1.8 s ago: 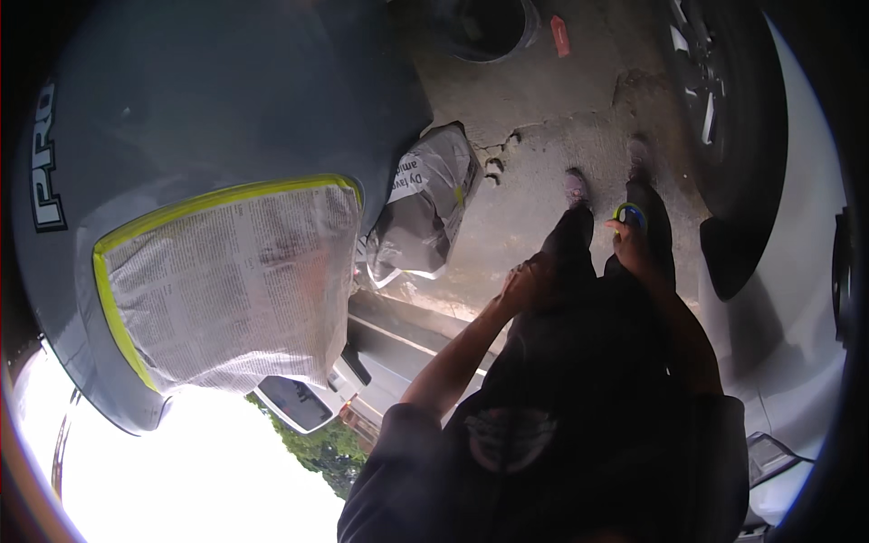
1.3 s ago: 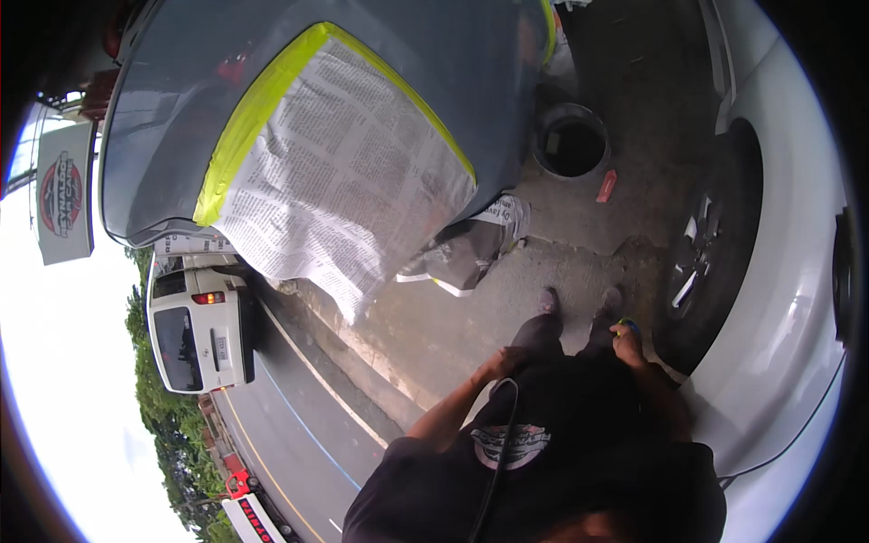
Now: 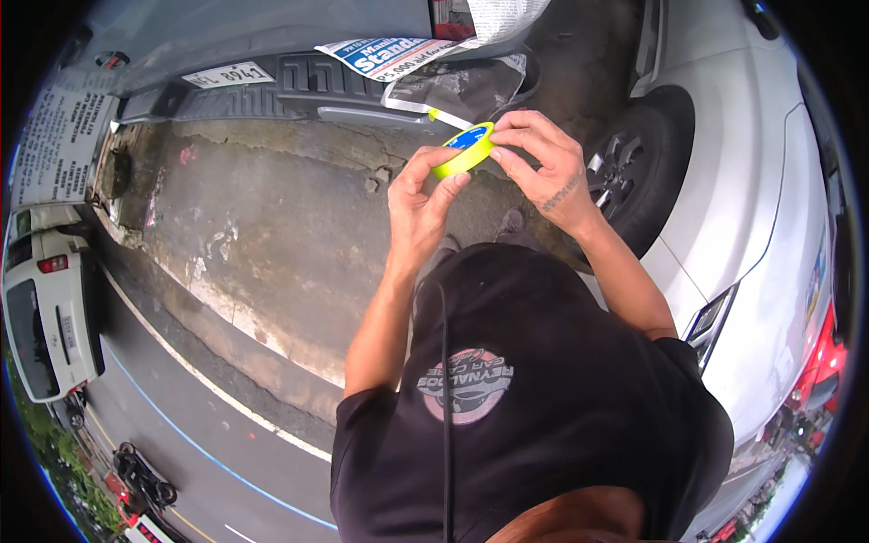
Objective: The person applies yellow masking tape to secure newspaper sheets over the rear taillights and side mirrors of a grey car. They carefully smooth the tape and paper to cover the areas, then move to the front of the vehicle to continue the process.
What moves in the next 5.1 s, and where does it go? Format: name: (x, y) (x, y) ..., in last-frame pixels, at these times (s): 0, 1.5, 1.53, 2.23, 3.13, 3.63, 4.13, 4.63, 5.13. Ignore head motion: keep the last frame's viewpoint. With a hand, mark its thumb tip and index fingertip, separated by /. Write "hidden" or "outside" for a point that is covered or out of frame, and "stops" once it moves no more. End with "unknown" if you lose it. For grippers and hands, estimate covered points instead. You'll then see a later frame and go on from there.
yellow masking tape roll: (464, 149) (495, 138) (495, 138) (520, 135) (536, 72) (520, 64) (503, 57) (525, 73) (510, 53)
short strip of yellow tape: hidden hidden hidden hidden (341, 5) outside (360, 4) (411, 15) outside
newspaper sheet with yellow taped edges: (500, 19) (500, 19) (500, 19) (500, 19) outside outside outside outside outside
left hand: (472, 178)/(461, 157) (495, 162)/(490, 143) (493, 161)/(488, 142) (497, 139)/(494, 136) (410, 37)/(345, 27) (438, 33)/(354, 10) (416, 39)/(338, 23) (453, 67)/(380, 35) (438, 27)/outside
right hand: (499, 152)/(499, 137) (521, 144)/(530, 141) (527, 142)/(532, 137) (530, 156)/(522, 147) (528, 56)/(534, 1) (493, 26)/outside (502, 32)/(489, 4) (526, 43)/(527, 9) (501, 31)/(491, 5)

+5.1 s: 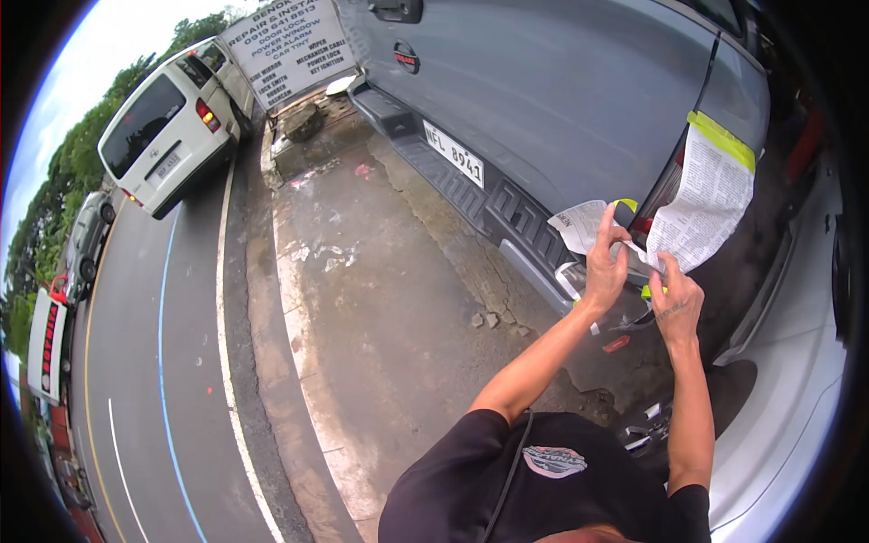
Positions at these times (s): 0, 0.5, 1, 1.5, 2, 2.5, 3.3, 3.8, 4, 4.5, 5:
yellow masking tape roll: (652, 292) (648, 297) (645, 301) (650, 292) (648, 263) (647, 263) (648, 269) (608, 367) (579, 418) (563, 463) (595, 440)
short strip of yellow tape: (626, 204) (587, 217) (622, 202) (625, 181) (603, 200) (637, 213) (635, 208) stops
newspaper sheet with yellow taped edges: (699, 204) (696, 201) (689, 216) (684, 215) (696, 206) (699, 202) (699, 207) (665, 226) (665, 204) (676, 197) (676, 197)
left hand: (622, 248)/(606, 204) (615, 258)/(581, 228) (643, 252)/(601, 210) (636, 221)/(601, 186) (610, 218)/(591, 201) (636, 213)/(623, 208) (624, 201)/(611, 206) (640, 212)/(605, 195) (633, 210)/(599, 188) (476, 418)/(477, 408) (556, 385)/(556, 384)
right hand: (656, 273)/(660, 252) (646, 265)/(644, 227) (651, 279)/(651, 258) (658, 262)/(659, 253) (649, 232)/(643, 205) (654, 233)/(645, 204) (657, 244)/(645, 214) (615, 348)/(612, 337) (583, 407)/(581, 401) (562, 461)/(565, 453) (604, 427)/(601, 418)

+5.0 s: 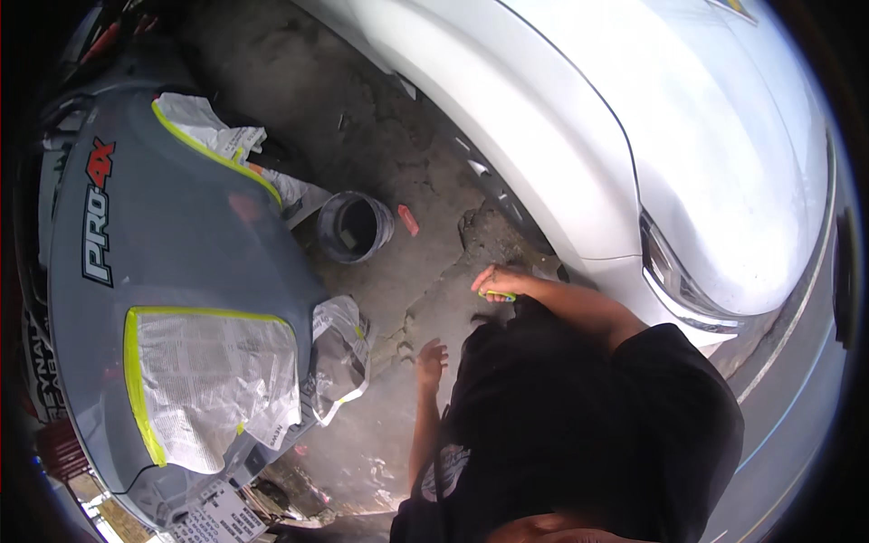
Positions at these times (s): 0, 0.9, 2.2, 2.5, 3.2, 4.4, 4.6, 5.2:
folded newspaper sheet with colour photo: hidden hidden hidden hidden (428, 181) (410, 196) (406, 182) (365, 99)
flat red packet: (407, 219) (407, 219) (407, 219) (407, 219) (407, 219) (378, 163) (371, 152) (303, 99)
left hand: (439, 345)/(441, 336) (439, 316)/(440, 314) (416, 224)/(419, 223) (323, 139)/(335, 124) (429, 218)/(423, 220) (367, 174)/(361, 171) (357, 162)/(355, 161) (312, 110)/(314, 111)

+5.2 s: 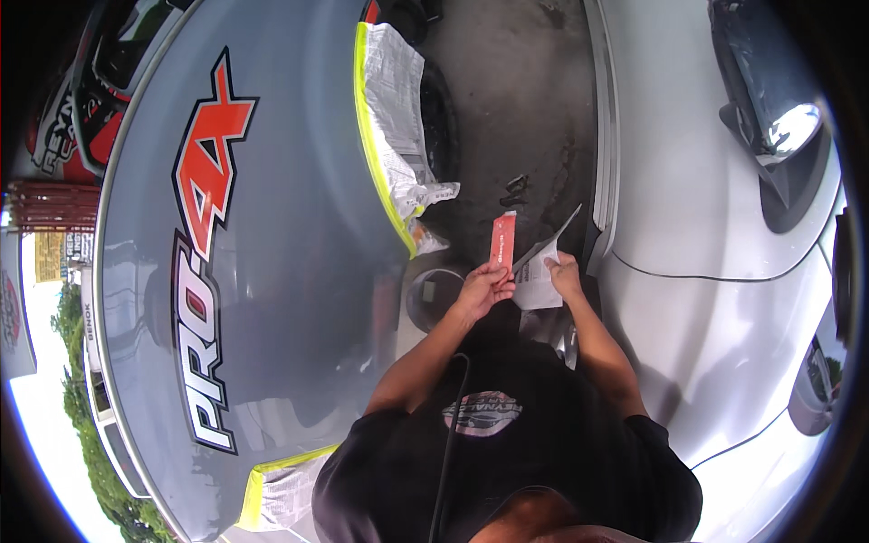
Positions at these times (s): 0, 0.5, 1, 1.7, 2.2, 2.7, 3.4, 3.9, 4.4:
yellow masking tape roll: hidden hidden hidden hidden hidden (452, 2) (480, 147) hidden hidden
folded newspaper sheet with colour photo: (540, 271) (544, 192) (552, 110) (499, 25) (482, 2) (460, 23) (511, 185) (494, 159) (504, 174)
flat red packet: (502, 244) (497, 163) (482, 77) (476, 5) outside (491, 14) (517, 145) (513, 126) (516, 137)
grey plastic bucket: (437, 296) (437, 296) (437, 296) (437, 296) (437, 296) (437, 296) (437, 296) (433, 308) (485, 306)
left hand: (499, 270)/(498, 268) (499, 186)/(503, 187) (491, 105)/(488, 103) (489, 19)/(483, 23) outside (541, 168)/(543, 172) (495, 270)/(498, 267) (455, 295)/(466, 295) (514, 286)/(522, 287)
right hand: (544, 260)/(551, 254) (558, 163)/(557, 141) (563, 93)/(556, 92) (510, 18)/(504, 23) outside outside/(483, 1) (510, 130)/(508, 133) (513, 120)/(512, 127) (514, 131)/(515, 137)

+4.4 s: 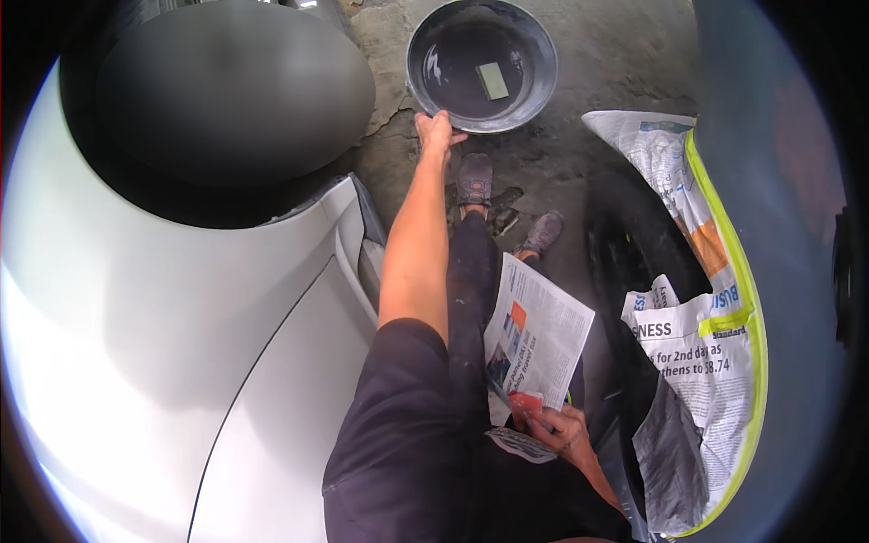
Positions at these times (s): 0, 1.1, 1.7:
yellow masking tape roll: hidden (546, 383) (574, 411)
folded newspaper sheet with colour photo: (535, 337) (512, 334) (541, 360)
flat red packet: (525, 406) (503, 405) (514, 432)
grey plastic bucket: (481, 65) (412, 121) (410, 123)
left hand: (447, 115)/(433, 113) (427, 176)/(402, 176) (432, 226)/(419, 209)
right hand: (531, 423)/(529, 417) (516, 420)/(515, 414) (536, 448)/(534, 441)

